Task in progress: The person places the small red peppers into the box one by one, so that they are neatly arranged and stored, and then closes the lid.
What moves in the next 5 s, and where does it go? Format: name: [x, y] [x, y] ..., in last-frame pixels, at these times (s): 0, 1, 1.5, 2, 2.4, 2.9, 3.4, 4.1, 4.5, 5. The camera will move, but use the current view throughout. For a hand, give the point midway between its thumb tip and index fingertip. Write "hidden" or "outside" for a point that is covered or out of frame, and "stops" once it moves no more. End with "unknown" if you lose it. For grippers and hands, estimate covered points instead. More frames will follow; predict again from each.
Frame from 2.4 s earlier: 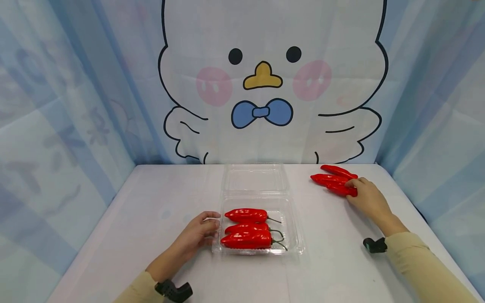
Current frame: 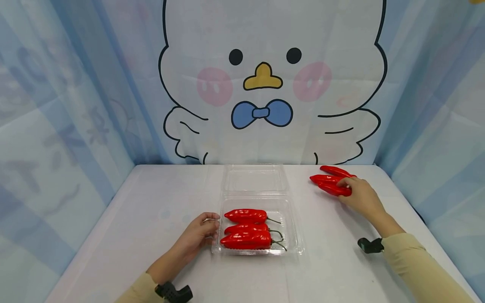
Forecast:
slender red chili pepper: [335, 189] [325, 189] [322, 189] [317, 190] [314, 190] [308, 192] [303, 193] [299, 195] [295, 197] [290, 198]
right hand: [338, 192] [328, 191] [325, 192] [321, 192] [317, 192] [312, 194] [307, 195] [302, 196] [298, 199] [293, 200]

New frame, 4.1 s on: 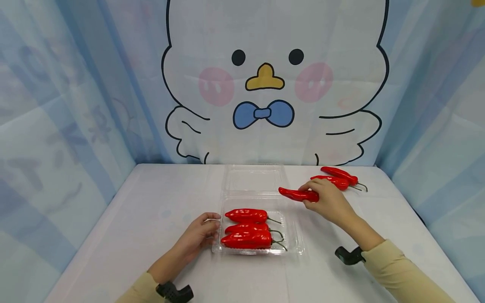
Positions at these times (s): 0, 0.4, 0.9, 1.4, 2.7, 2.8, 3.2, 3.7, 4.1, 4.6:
slender red chili pepper: [299, 195] [296, 198] [291, 199] [288, 200] [274, 207] [273, 207] [268, 209] [261, 214] [255, 218] [248, 221]
right hand: [303, 197] [299, 200] [294, 201] [290, 202] [278, 209] [277, 210] [272, 211] [265, 216] [259, 219] [253, 221]

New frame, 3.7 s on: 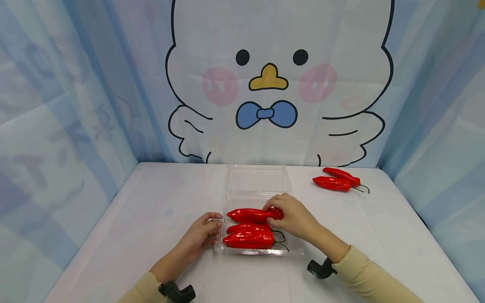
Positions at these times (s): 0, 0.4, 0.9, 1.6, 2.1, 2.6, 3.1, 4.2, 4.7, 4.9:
slender red chili pepper: [263, 214] [257, 218] [250, 221] [244, 225] [248, 224] stops
right hand: [267, 216] [261, 219] [255, 221] [249, 219] [254, 214] [263, 206] [277, 200] [307, 189] [314, 189] [317, 189]

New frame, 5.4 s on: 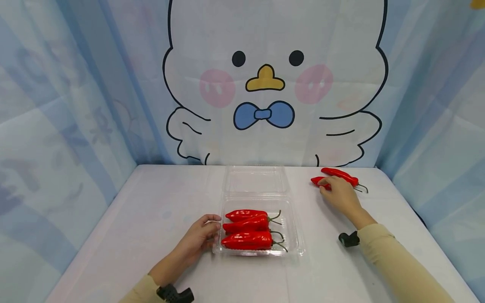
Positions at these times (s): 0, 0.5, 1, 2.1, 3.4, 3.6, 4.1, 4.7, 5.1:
plump red chili pepper: [322, 181] [322, 181] [325, 180] [327, 180] [323, 178] [321, 178] [314, 176] [309, 178] [306, 178]
right hand: [321, 187] [323, 179] [324, 177] [325, 180] [321, 177] [318, 177] [313, 176] [309, 177] [306, 177]

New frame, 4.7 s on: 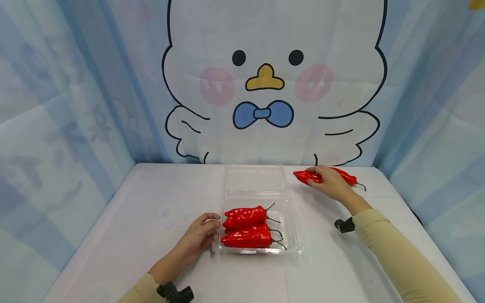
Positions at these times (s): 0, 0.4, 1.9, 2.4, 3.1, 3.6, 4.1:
plump red chili pepper: [310, 178] [307, 178] [288, 184] [282, 188] [273, 198] [264, 206] [255, 214]
right hand: [308, 177] [305, 177] [287, 184] [280, 188] [271, 197] [263, 205] [253, 213]

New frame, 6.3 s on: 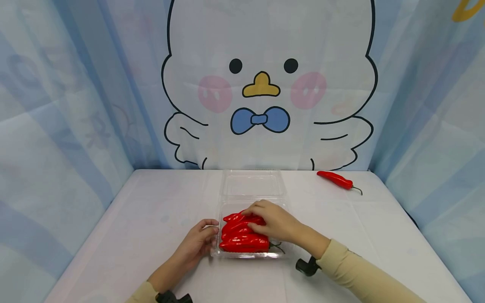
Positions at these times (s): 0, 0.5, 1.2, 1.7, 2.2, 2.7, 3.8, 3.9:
right hand: [248, 219] [256, 213] [268, 206] [277, 199] [288, 195] [299, 193] [322, 187] [324, 187]

